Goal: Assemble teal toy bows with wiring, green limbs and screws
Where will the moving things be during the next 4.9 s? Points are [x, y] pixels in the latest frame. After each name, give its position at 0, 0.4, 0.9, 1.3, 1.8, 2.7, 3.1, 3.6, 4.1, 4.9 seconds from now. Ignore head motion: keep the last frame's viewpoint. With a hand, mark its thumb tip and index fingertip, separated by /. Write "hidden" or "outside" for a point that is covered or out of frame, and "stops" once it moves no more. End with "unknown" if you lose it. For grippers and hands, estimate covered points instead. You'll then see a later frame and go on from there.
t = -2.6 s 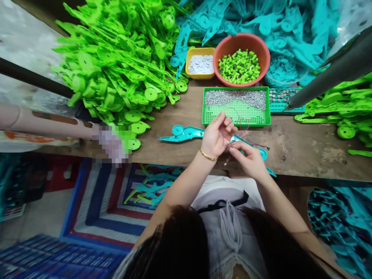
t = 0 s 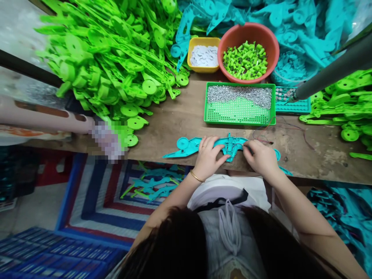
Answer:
thin red wire with LEDs: [251, 140] [253, 140] [248, 140] [245, 140] [235, 140] [228, 141] [224, 140] [222, 139] [210, 135] [203, 148]
left hand: [229, 155]/[225, 148] [228, 155]/[225, 148] [229, 155]/[225, 148] [229, 155]/[225, 150] [224, 153]/[223, 148] [221, 147]/[223, 149] [216, 141]/[217, 144] [214, 139]/[215, 141] [193, 129]/[194, 131] [191, 144]/[191, 144]
right hand: [244, 147]/[243, 147] [248, 147]/[247, 149] [240, 150]/[238, 152] [242, 150]/[241, 151] [234, 150]/[233, 149] [235, 150]/[232, 148] [237, 153]/[231, 151] [235, 154]/[233, 155] [256, 163]/[270, 145] [270, 148]/[266, 147]

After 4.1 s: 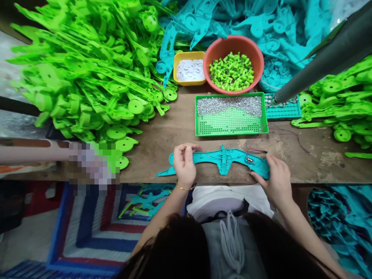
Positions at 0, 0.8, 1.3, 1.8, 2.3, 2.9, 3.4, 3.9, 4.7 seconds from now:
teal toy bow body: [224, 158] [234, 160] [237, 159] [237, 159] [232, 167] stops
thin red wire with LEDs: [205, 151] [199, 164] [201, 165] [170, 156] [173, 170] [228, 139] [226, 145] [228, 152] [228, 152]
green limb half with open channel: hidden hidden hidden hidden hidden hidden [21, 91] hidden [183, 158]
left hand: [186, 148]/[187, 149] [186, 162]/[186, 161] [192, 166]/[193, 163] [150, 154]/[148, 153] [156, 173]/[156, 171] [43, 115]/[41, 109] [14, 92]/[15, 84] unknown
right hand: [255, 173]/[266, 155] [267, 158]/[263, 156] [276, 158]/[277, 162] [260, 162]/[257, 153] [200, 179]/[188, 163] [227, 146]/[230, 143] [227, 152]/[230, 150] [229, 158]/[231, 157] [230, 155]/[231, 156]

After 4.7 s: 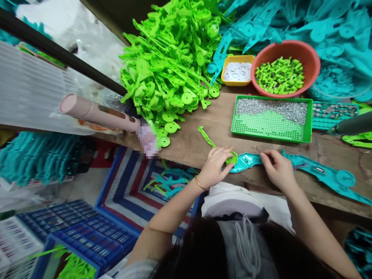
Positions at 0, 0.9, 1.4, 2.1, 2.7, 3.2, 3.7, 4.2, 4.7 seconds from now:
thin red wire with LEDs: [259, 152] [259, 148] [230, 153] [214, 148] [213, 145] [211, 147] [215, 148] stops
left hand: [233, 165]/[235, 157] [230, 164]/[237, 153] [223, 155]/[225, 148] [205, 143]/[208, 144] [208, 142]/[210, 145] [201, 139]/[203, 143] [206, 142]/[208, 145] [208, 142]/[210, 145] [210, 146]/[212, 145]
right hand: [261, 155]/[260, 156] [261, 151]/[261, 153] [238, 157]/[236, 159] [223, 154]/[221, 152] [222, 153]/[220, 153] [221, 155]/[220, 152] [222, 153]/[221, 148] [220, 156]/[221, 155] [220, 156]/[219, 154]

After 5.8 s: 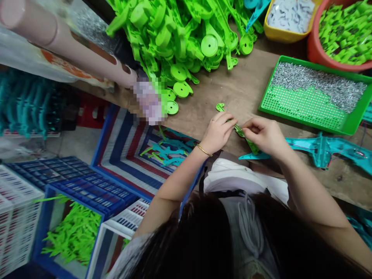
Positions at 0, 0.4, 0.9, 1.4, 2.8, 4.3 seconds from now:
teal toy bow body: [321, 150] [321, 150] [321, 150] [321, 150] [328, 150] [330, 151]
thin red wire with LEDs: [239, 126] [240, 128] [240, 130] [240, 128] [242, 133] [254, 143]
green limb half with open channel: [238, 129] [238, 131] [238, 133] [237, 133] [237, 132] [239, 137]
left hand: [234, 127]/[239, 122] [234, 127]/[238, 125] [235, 129]/[238, 127] [236, 128]/[236, 128] [236, 127]/[236, 127] [237, 148]/[247, 144]
right hand: [243, 130]/[242, 132] [247, 133]/[245, 134] [246, 138]/[245, 139] [246, 135]/[244, 138] [248, 139]/[249, 139] [276, 146]/[275, 148]

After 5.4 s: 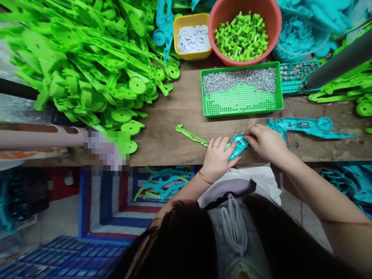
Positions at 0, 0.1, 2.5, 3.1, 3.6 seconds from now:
thin red wire with LEDs: [239, 140] [240, 139] [217, 143] hidden hidden
translucent curved blade insert: hidden hidden [248, 126] [191, 142] [192, 141]
left hand: [241, 157]/[237, 142] [241, 157]/[237, 142] [175, 129]/[174, 122] [175, 131]/[181, 124] [182, 128]/[180, 125]
right hand: [248, 135]/[247, 137] [251, 133]/[251, 135] [260, 143]/[254, 129] [208, 152]/[202, 142] [210, 153]/[203, 144]

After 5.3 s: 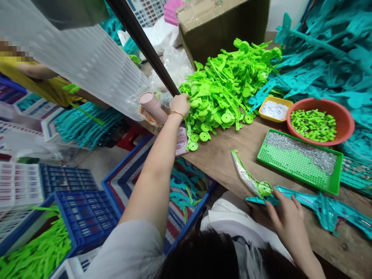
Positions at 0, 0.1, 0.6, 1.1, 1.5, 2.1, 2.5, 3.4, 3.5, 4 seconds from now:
teal toy bow body: [325, 211] [325, 211] [325, 211] [325, 211] [325, 211] [325, 211] [328, 206] [327, 201] [328, 202] [335, 199]
green limb half with open channel: [251, 177] [251, 177] [251, 177] [247, 176] [247, 175] [247, 176] [246, 173] [243, 180] stops
green limb cover half: hidden [174, 90] [248, 166] [249, 173] [248, 174] [248, 176] [244, 173] [240, 179] stops
right hand: [267, 205]/[271, 190] [269, 202]/[273, 188] [255, 190]/[259, 176] [258, 190]/[259, 180] [256, 192]/[259, 181] [256, 196]/[258, 184] [244, 180]/[252, 184] [251, 191]/[251, 190] [250, 192]/[251, 192] [245, 186]/[243, 187]

